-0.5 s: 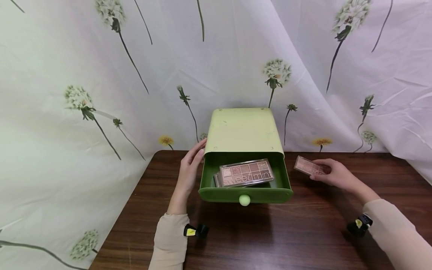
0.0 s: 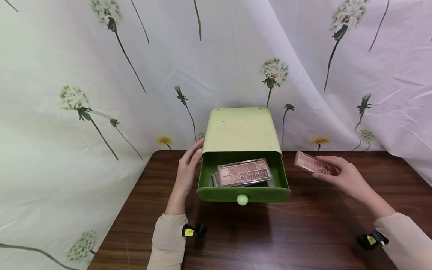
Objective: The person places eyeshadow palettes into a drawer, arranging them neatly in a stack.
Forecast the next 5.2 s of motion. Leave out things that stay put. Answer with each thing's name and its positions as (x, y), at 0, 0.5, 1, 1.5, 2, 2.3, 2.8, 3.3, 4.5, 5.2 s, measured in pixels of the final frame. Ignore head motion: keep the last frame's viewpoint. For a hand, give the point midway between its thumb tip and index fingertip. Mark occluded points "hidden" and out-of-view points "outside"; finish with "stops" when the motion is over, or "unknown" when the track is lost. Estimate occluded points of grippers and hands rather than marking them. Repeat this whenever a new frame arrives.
pink eyeshadow palette in clear case: (315, 165) (319, 167) (316, 170) (297, 171) (267, 170) (255, 171) (246, 173) stops
right hand: (306, 165) (310, 167) (307, 172) (289, 175) (257, 174) (244, 174) (236, 177) (237, 179) (242, 206) (233, 203)

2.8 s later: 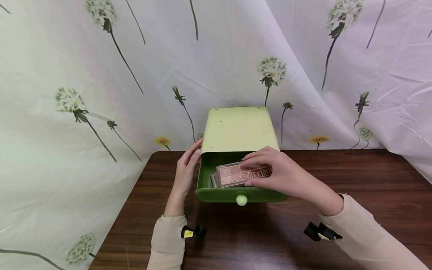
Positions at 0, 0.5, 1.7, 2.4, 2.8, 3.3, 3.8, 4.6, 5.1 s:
pink eyeshadow palette in clear case: (245, 173) (243, 174) (244, 173) (244, 173) (244, 173) (244, 164) (243, 156) hidden hidden
green drawer with round knob: (242, 188) (242, 188) (242, 188) (242, 188) (242, 187) (242, 178) (241, 168) (239, 160) (239, 159)
right hand: (234, 177) (235, 179) (241, 206) (232, 204) (231, 200) (232, 191) (231, 178) (228, 168) (228, 166)

